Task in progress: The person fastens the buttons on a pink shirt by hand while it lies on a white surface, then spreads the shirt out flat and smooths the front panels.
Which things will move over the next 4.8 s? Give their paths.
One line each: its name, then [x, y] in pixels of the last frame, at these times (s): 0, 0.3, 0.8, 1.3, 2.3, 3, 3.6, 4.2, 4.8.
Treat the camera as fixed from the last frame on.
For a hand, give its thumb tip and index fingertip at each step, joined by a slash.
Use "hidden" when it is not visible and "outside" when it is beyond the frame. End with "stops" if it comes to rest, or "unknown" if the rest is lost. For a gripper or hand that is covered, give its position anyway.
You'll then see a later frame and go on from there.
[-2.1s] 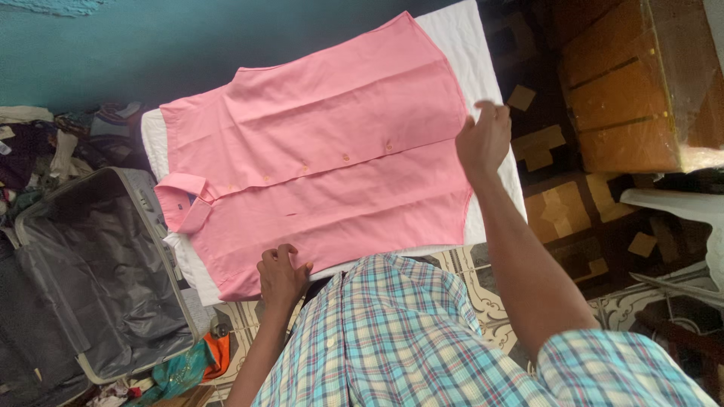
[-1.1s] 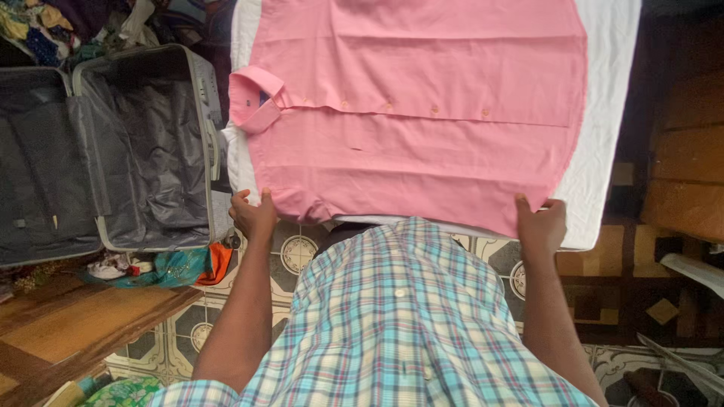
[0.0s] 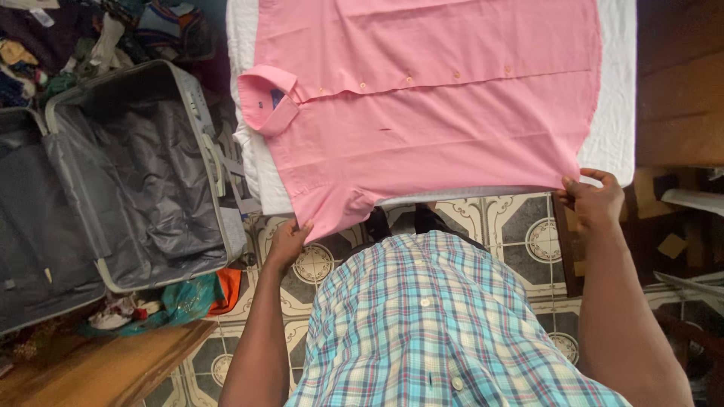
pink button-up shirt: [422, 78] [433, 78] [438, 82] [432, 83] [405, 92] [410, 89] [418, 84] [414, 81] [414, 74]
left hand: [311, 222]/[312, 223] [324, 213]/[322, 214] [325, 209]/[329, 213] [328, 190]/[317, 178] [408, 149]/[402, 119] [419, 150]/[407, 113] [422, 142]/[415, 109] [371, 160]/[351, 126] [259, 159]/[247, 157]
right hand: [567, 181]/[583, 177] [563, 172]/[581, 179] [479, 183]/[473, 191] [471, 169]/[474, 171] [424, 155]/[433, 119] [410, 160]/[420, 119] [439, 148]/[455, 113] [544, 118]/[584, 94] [542, 116]/[586, 94]

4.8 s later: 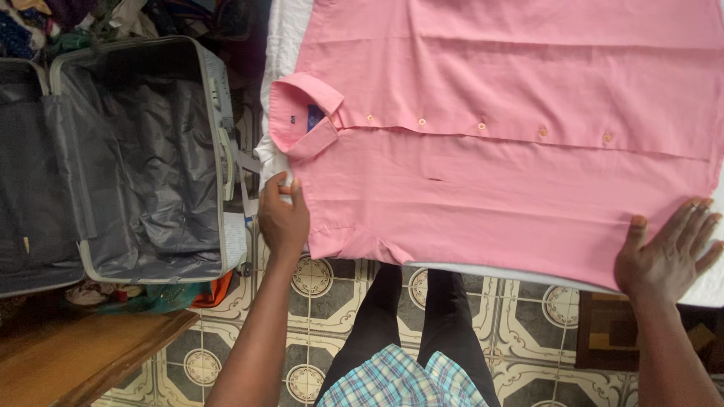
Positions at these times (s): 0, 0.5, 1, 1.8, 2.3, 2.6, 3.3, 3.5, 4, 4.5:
pink button-up shirt: [497, 128] [498, 122] [497, 125] [506, 145] [502, 140] [501, 147] [509, 144] [511, 140] [508, 135] [491, 135]
left hand: [292, 182]/[278, 173] [295, 168]/[286, 171] [300, 153]/[287, 140] [411, 193]/[398, 149] [413, 190]/[399, 149] [415, 191]/[404, 149] [424, 191]/[408, 147] [427, 192]/[409, 148] [452, 205]/[457, 168] [483, 215]/[472, 164]
right hand: [638, 214]/[695, 197] [649, 218]/[700, 214] unknown

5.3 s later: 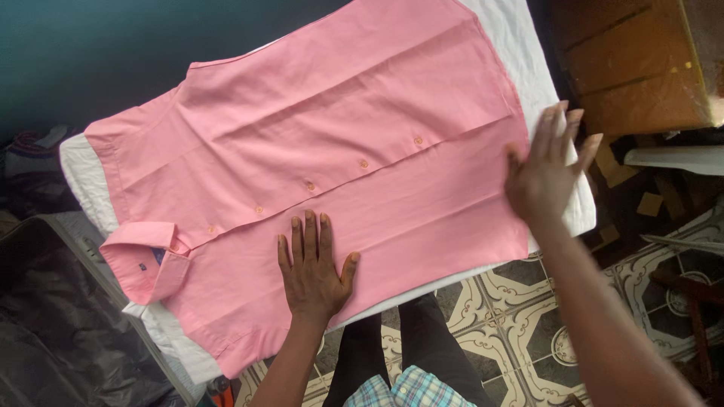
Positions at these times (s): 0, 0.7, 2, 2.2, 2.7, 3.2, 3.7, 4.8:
pink button-up shirt: [325, 181] [319, 182] [329, 176] [330, 176] [348, 165] [325, 185] stops
left hand: [354, 254]/[320, 216] [348, 253]/[317, 216] [196, 329]/[170, 306] [208, 328]/[188, 313] [350, 241]/[321, 204] [365, 234]/[338, 203] [375, 238]/[341, 204] [374, 239]/[346, 205]
right hand: [497, 151]/[538, 113] [487, 198]/[526, 161] [522, 206]/[568, 178] [463, 218]/[496, 180] [461, 185]/[484, 135] [393, 238]/[398, 185] [482, 158]/[512, 125] [512, 123]/[516, 120]

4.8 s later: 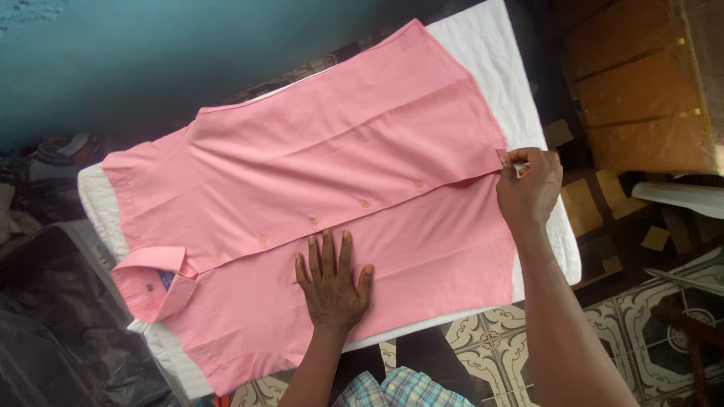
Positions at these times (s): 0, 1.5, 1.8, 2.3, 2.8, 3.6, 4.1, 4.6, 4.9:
pink button-up shirt: [327, 213] [332, 219] [328, 224] [317, 231] [316, 227] [327, 225] stops
left hand: [368, 265]/[343, 231] [188, 264]/[174, 273] [186, 266]/[156, 270] [289, 211]/[259, 182] [305, 213]/[268, 175] [312, 212]/[277, 175] stops
right hand: [506, 163]/[510, 160] [521, 173]/[528, 162] [518, 170]/[531, 158] [312, 215]/[308, 166] [404, 115]/[430, 68] [404, 151]/[421, 102] [476, 124]/[511, 86] [476, 131]/[513, 91] [476, 132]/[514, 92]

